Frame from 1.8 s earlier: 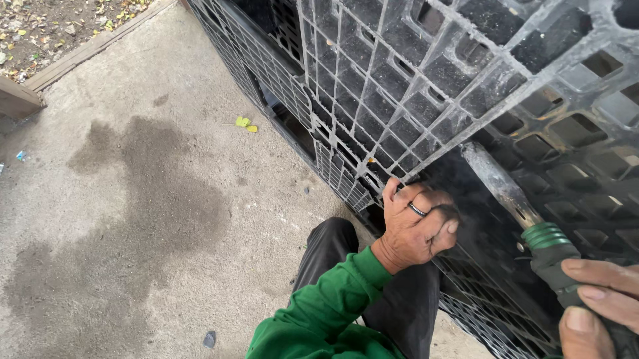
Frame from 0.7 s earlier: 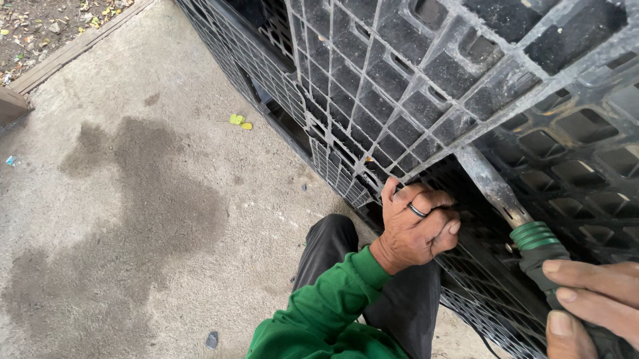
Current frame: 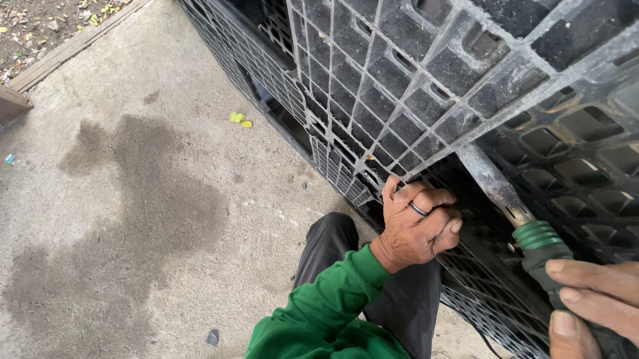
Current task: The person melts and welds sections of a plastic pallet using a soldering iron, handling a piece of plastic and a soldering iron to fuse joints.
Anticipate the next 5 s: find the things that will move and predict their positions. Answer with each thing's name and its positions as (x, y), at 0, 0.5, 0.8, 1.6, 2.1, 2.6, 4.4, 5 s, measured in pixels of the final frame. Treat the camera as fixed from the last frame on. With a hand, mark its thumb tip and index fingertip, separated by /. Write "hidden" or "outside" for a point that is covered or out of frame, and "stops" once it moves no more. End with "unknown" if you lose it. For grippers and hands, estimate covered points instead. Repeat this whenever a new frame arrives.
soldering iron with green and black handle: (530, 225) (525, 229) (525, 229) (542, 218) (539, 225) (536, 229) hidden (555, 223)
right hand: (561, 314)/(565, 290) (547, 305)/(558, 297) (548, 306)/(559, 296) (595, 300)/(612, 283) (587, 317)/(600, 292) (573, 319)/(582, 297) unknown

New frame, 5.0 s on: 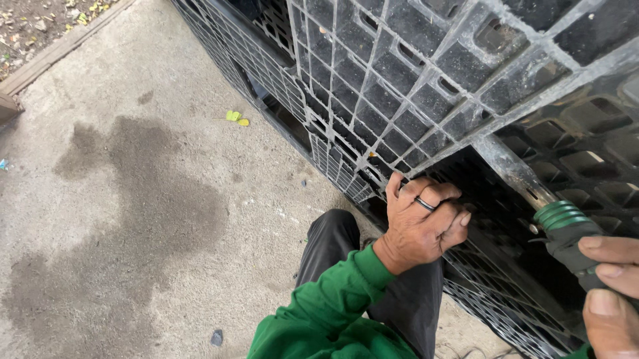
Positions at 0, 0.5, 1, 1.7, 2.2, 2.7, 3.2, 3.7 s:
left hand: (468, 215)/(460, 213) (499, 249)/(493, 235) (501, 248)/(491, 236) (500, 249)/(490, 236) stops
right hand: (593, 296)/(606, 264) (611, 276)/(626, 264) (611, 289)/(620, 260) (584, 292)/(599, 282) (577, 298)/(588, 274) (579, 290)/(597, 271) unknown

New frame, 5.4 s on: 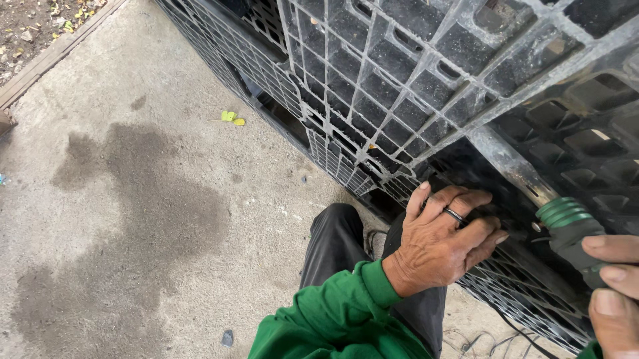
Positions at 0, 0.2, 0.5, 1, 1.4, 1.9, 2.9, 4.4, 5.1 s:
soldering iron with green and black handle: (555, 205) (554, 209) (529, 234) (507, 235) (520, 262) (542, 291) (503, 227) stops
left hand: (504, 240)/(492, 229) (509, 257)/(498, 245) (522, 290)/(542, 304) (530, 297)/(532, 292) (522, 314)/(532, 299) (467, 222)/(447, 194) (455, 179)/(449, 156) (453, 184)/(445, 160) (450, 182)/(444, 160)
right hand: (602, 291)/(612, 290) (590, 306)/(607, 290) (544, 314)/(553, 287) (553, 313)/(554, 293) (528, 312)/(522, 286) (521, 311)/(551, 284) (505, 272)/(530, 237) (508, 258)/(540, 227) (505, 260)/(537, 228)

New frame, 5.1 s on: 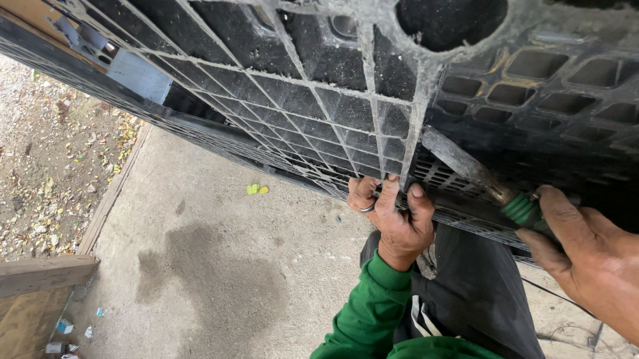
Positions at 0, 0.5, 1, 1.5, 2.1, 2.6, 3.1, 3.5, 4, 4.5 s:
soldering iron with green and black handle: (511, 201) (510, 204) (509, 198) (511, 202) (509, 204) (509, 198) (509, 195) (509, 196) (511, 200) (500, 194)
left hand: (416, 189)/(392, 175) (415, 189)/(392, 174) (425, 201)/(383, 180) (420, 204)/(385, 176) (421, 204)/(384, 176) (424, 201)/(387, 173) (421, 200)/(385, 171) stops
right hand: (526, 240)/(547, 194) (525, 247)/(545, 193) (531, 236)/(548, 191) (529, 242)/(547, 198) (530, 247)/(543, 197) (538, 244)/(550, 188) (536, 238)/(545, 185) (537, 241)/(543, 186) (535, 243)/(546, 191) (526, 237)/(535, 184)

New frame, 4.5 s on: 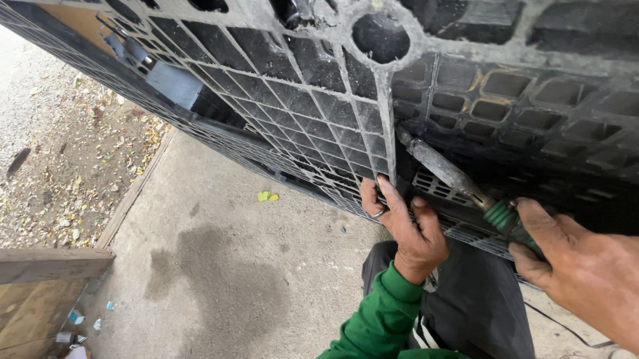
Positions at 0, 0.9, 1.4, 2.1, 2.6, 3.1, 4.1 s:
soldering iron with green and black handle: (492, 208) (498, 210) (498, 211) (510, 206) (507, 208) (513, 214) (511, 215)
right hand: (515, 250)/(525, 201) (518, 252)/(527, 202) (521, 249)/(530, 206) (531, 242)/(531, 210) (528, 245)/(541, 207) (532, 252)/(542, 215) (534, 251)/(539, 214)

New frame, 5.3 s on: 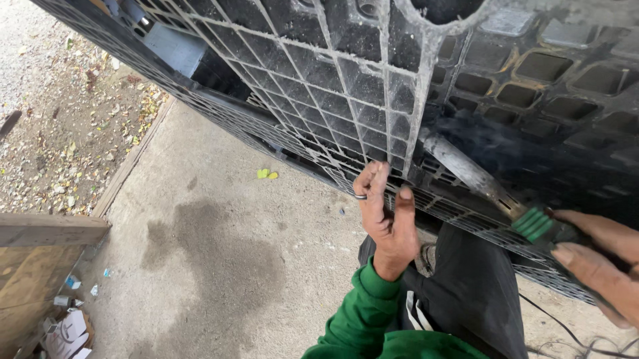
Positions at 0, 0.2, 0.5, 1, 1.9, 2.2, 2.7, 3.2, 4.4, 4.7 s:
soldering iron with green and black handle: (523, 216) (533, 225) (538, 222) (549, 246) (565, 257) (566, 255) (559, 244) (553, 234) hidden hidden
small black plastic piece: hidden hidden hidden hidden hidden (451, 25) (496, 193) (466, 195) hidden hidden
left hand: (408, 191)/(388, 165) (409, 194)/(401, 177) (460, 179)/(446, 170) (415, 89)/(407, 81) (414, 89)/(408, 73) (441, 86)/(440, 62) (503, 194)/(494, 177) (469, 196)/(458, 190) unknown
right hand: (550, 251)/(547, 223) (571, 263)/(566, 234) (572, 272)/(575, 234) (592, 300)/(580, 254) (602, 310)/(590, 261) (599, 310)/(593, 261) (576, 297)/(583, 260) (553, 267)/(570, 238) unknown

